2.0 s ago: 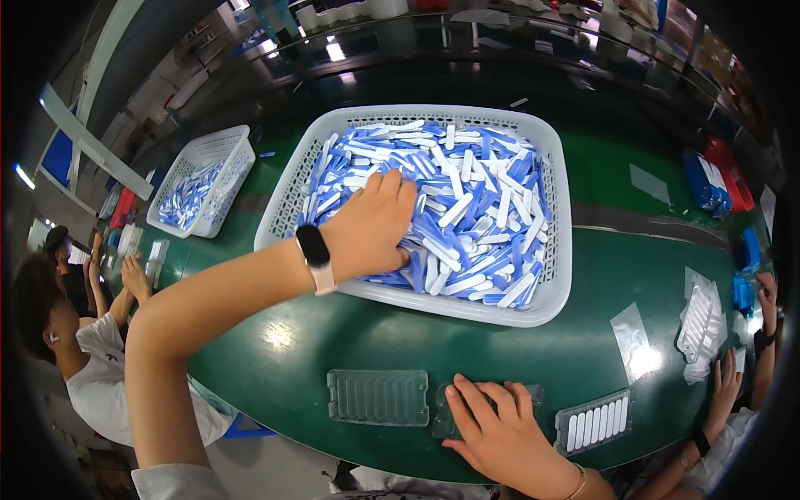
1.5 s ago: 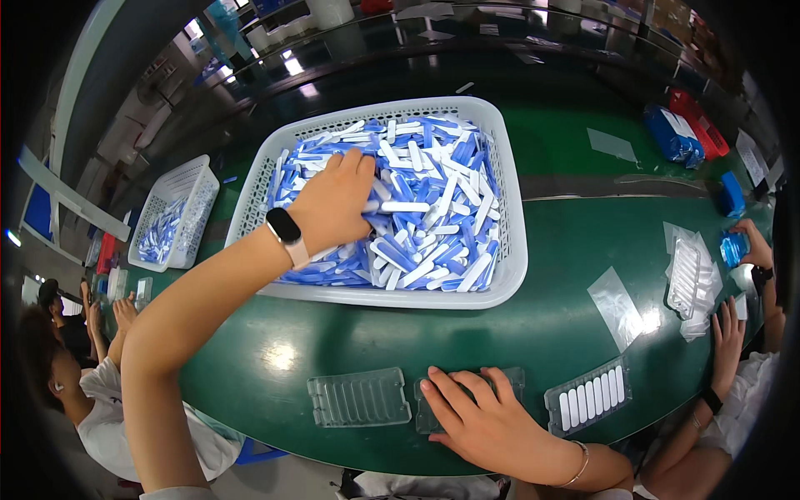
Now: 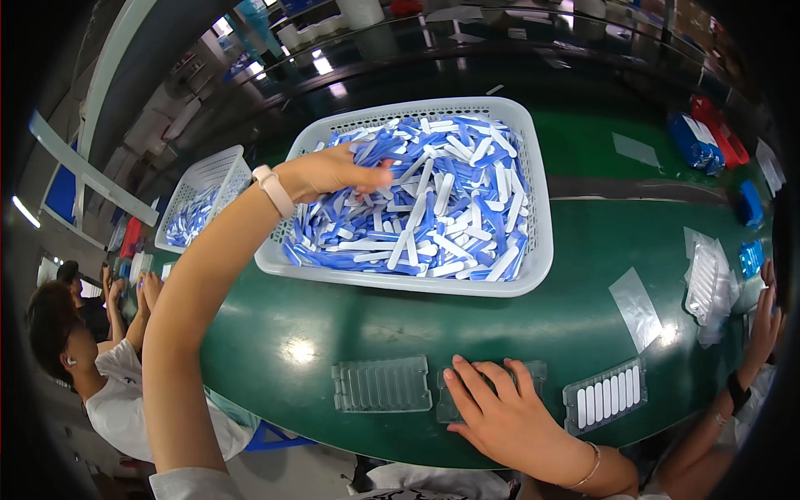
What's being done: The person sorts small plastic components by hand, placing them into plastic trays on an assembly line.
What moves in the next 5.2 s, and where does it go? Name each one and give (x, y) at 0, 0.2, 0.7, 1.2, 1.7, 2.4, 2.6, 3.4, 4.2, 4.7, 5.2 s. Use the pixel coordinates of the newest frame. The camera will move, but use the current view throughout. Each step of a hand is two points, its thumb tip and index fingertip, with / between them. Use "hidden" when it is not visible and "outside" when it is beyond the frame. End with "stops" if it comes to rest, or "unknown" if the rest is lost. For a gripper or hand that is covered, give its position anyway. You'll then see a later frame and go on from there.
bunch of blue and white plastic sticks: (370, 156) (364, 145) (372, 119) (366, 201) (396, 400) (378, 380) (377, 384) (409, 411) (428, 434) (415, 430) (415, 433)
blue and white plastic stick: hidden hidden hidden hidden hidden (528, 406) (533, 412) (510, 423) (526, 401) (502, 440) (514, 457)
left hand: (396, 158)/(387, 179) (382, 131)/(381, 162) (408, 124)/(384, 148) (352, 124)/(372, 172) (379, 351)/(393, 381) (358, 338)/(377, 366) (361, 344)/(378, 374) (399, 371)/(410, 413) (432, 399)/(435, 444) (411, 392)/(418, 441) (414, 395)/(417, 440)
right hand: (458, 429)/(458, 380) (456, 430)/(456, 380) (455, 427)/(455, 380) (447, 441)/(444, 398) (437, 462)/(422, 458) (545, 408)/(540, 396) (559, 400)/(542, 396) (497, 453)/(516, 434) (506, 438)/(531, 432) (494, 472)/(501, 453) (529, 458)/(524, 451)

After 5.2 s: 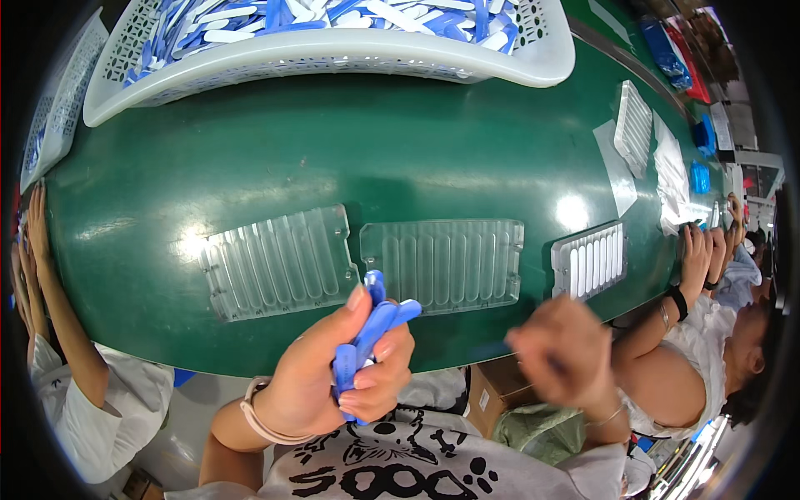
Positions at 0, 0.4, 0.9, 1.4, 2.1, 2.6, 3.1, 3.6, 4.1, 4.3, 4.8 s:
bunch of blue and white plastic sticks: (364, 344) (381, 359) (394, 363) (402, 375) (395, 368) (401, 391) (401, 360) (390, 362) (395, 357) (386, 352) (390, 363)
blue and white plastic stick: (500, 347) (504, 252) (495, 264) stops
blue and white plastic stick: hidden hidden hidden (442, 355) (480, 270) (472, 275) stops
blue and white plastic stick: hidden hidden hidden hidden hidden (430, 374) (462, 374) (517, 313) (476, 258) (470, 243) (464, 250)
left hand: (343, 274)/(370, 355) (371, 288)/(387, 368) (392, 291)/(404, 377) (414, 304)/(415, 386) (409, 297)/(410, 375) (424, 315)/(417, 398) (435, 356)/(442, 395) (408, 377)/(425, 377) (416, 373)/(434, 371) (412, 358)/(432, 365) (421, 374)/(412, 376)
right hand: (516, 345)/(513, 338) (505, 249)/(519, 220) (481, 317)/(495, 265) (465, 363)/(475, 351) (494, 250)/(497, 222) (470, 356)/(455, 356) (495, 352)/(488, 344) (533, 322)/(521, 305) (495, 252)/(504, 236) (483, 224)/(493, 200) (438, 353)/(436, 344)

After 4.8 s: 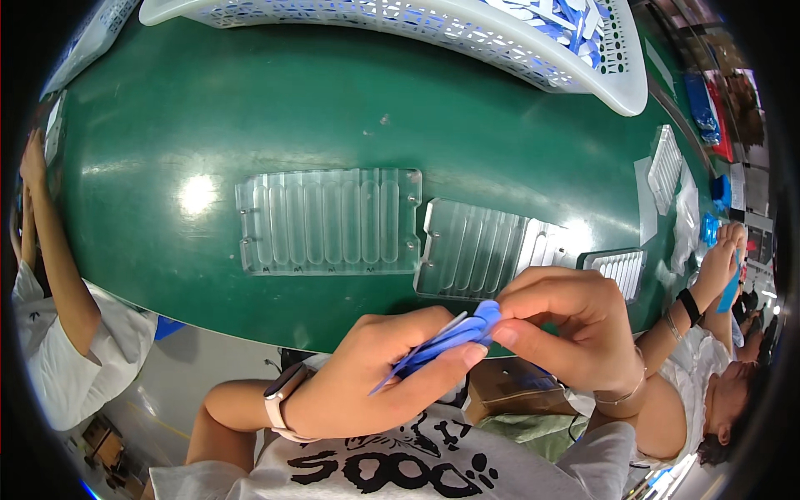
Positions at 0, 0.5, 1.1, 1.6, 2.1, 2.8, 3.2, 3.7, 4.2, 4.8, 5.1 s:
bunch of blue and white plastic sticks: (440, 344) (434, 323) (444, 329) (420, 344) (416, 311) (409, 311) (396, 311) (395, 311) (411, 308) (419, 319) (405, 325)
blue and white plastic stick: (528, 244) (528, 244) (528, 244) (528, 244) (528, 244) (545, 263) (534, 294) (527, 265) stops
blue and white plastic stick: (472, 324) (510, 252) stops
blue and white plastic stick: hidden hidden hidden (504, 306) (594, 288) (502, 260) stops
left hand: (473, 358)/(459, 359) (469, 337)/(480, 331) (473, 336)/(467, 351) (463, 358)/(470, 339) (457, 315)/(455, 319) (449, 316)/(436, 327) (435, 318)/(426, 330) (434, 313)/(422, 327) (454, 313)/(439, 326) (456, 321)/(447, 328) (449, 327)/(434, 332)
right hand: (495, 337)/(494, 328) (517, 291)/(528, 279) (532, 310)/(551, 266) (504, 327)/(499, 301) (578, 298)/(611, 292) (534, 300)/(540, 277) (514, 323)/(531, 293) (506, 309)/(522, 286) (525, 325)/(544, 289) (503, 342)/(538, 279) (503, 310)/(509, 284)

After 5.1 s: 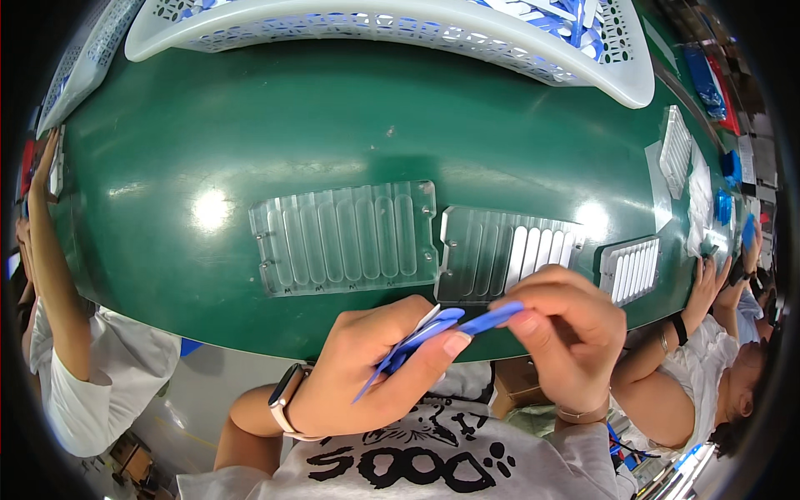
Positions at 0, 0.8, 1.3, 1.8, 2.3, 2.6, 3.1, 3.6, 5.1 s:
bunch of blue and white plastic sticks: (412, 341) (396, 345) (374, 347) (372, 345) (400, 385) (395, 349) (356, 336) (331, 350) (404, 339)
blue and white plastic stick: (490, 320) (497, 251) (497, 251) (492, 257) (496, 260) (496, 260) (496, 260) (492, 262) hidden
blue and white plastic stick: hidden (476, 337) (471, 254) (479, 259) (479, 259) (479, 259) (479, 259) (479, 259) hidden
blue and white plastic stick: hidden hidden hidden hidden (433, 368) (447, 331) (470, 255) (461, 259) hidden
left hand: (456, 342)/(442, 346) (440, 352)/(432, 358) (421, 354)/(422, 369) (414, 353)/(428, 354) (434, 393)/(447, 368) (415, 353)/(449, 335) (393, 333)/(404, 338) (362, 348)/(383, 348) (421, 340)/(459, 343)
right hand: (509, 323)/(515, 297) (494, 312)/(504, 251) (495, 245)/(494, 219) (507, 271)/(500, 197) (449, 376)/(448, 346) (458, 338)/(453, 322) (474, 309)/(477, 289) (472, 320)/(499, 249) (446, 333)/(453, 307)

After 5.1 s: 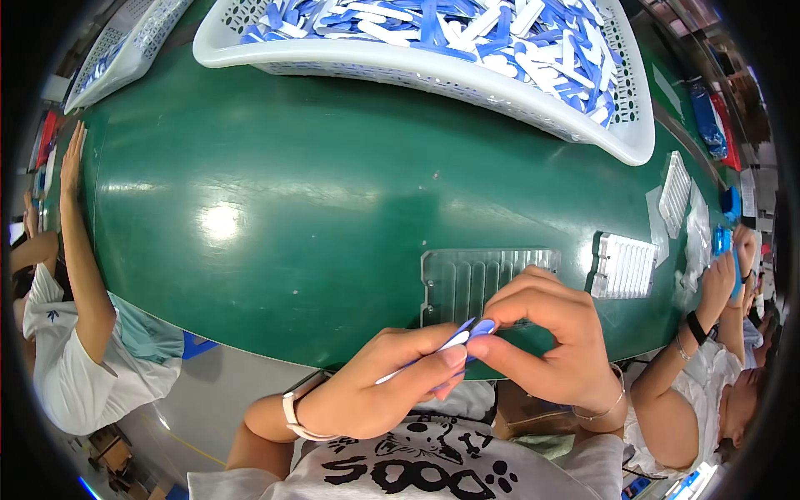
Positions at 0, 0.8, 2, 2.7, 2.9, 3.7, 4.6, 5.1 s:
blue and white plastic stick: (475, 331) (518, 369) (539, 287) stops
blue and white plastic stick: hidden hidden (558, 311) (527, 282) (527, 283) stops
blue and white plastic stick: hidden hidden (496, 351) (495, 354) (499, 357) (498, 363) (513, 341) (510, 297)
left hand: (463, 345)/(487, 353) (486, 352)/(494, 374) (470, 349)/(470, 367) (464, 346)/(472, 367) (467, 346)/(477, 367) (465, 345)/(477, 369) (472, 347)/(480, 363) (462, 329)/(493, 361)
right hand: (480, 342)/(488, 320) (533, 369)/(548, 360) (572, 310)/(577, 299) (546, 282)/(547, 238) (537, 281)/(541, 240) (531, 303)/(535, 267) (538, 351)/(529, 328) (512, 343)/(514, 329)

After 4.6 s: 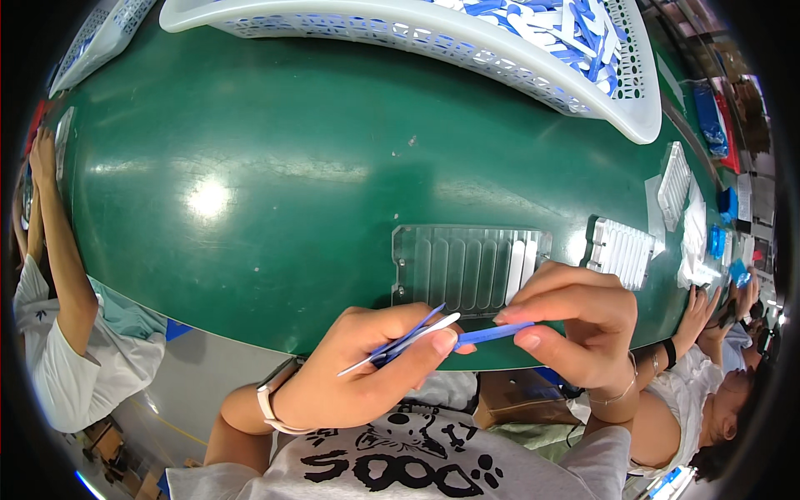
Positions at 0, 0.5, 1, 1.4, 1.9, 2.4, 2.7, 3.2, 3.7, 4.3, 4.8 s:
bunch of blue and white plastic sticks: (402, 341) (407, 339) (422, 388) (418, 378) (409, 341) (407, 351) (411, 372) (387, 351) (386, 358) (375, 347) (367, 347)
blue and white plastic stick: (492, 332) (491, 282) (479, 277) stops
blue and white plastic stick: hidden hidden hidden (477, 350) (491, 339) (499, 277) stops
blue and white plastic stick: hidden hidden hidden hidden hidden hidden (464, 352) (476, 327) (501, 328) (474, 277) (469, 272)
left hand: (446, 337)/(455, 353) (433, 316)/(469, 352) (448, 397)/(474, 404) (443, 380)/(471, 383) (438, 329)/(455, 355) (439, 350)/(445, 343) (445, 361)/(452, 347) (427, 345)/(431, 340) (426, 351)/(429, 348) (416, 336)/(415, 338) (409, 338)/(413, 333)
right hand: (521, 345)/(512, 318) (493, 332)/(495, 317) (481, 348)/(477, 311) (507, 339)/(488, 334) (523, 332)/(511, 319) (510, 268)/(530, 236) (477, 360)/(480, 334) (511, 330)/(514, 297) (520, 325)/(520, 303) (487, 262)/(500, 243) (455, 381)/(449, 343)

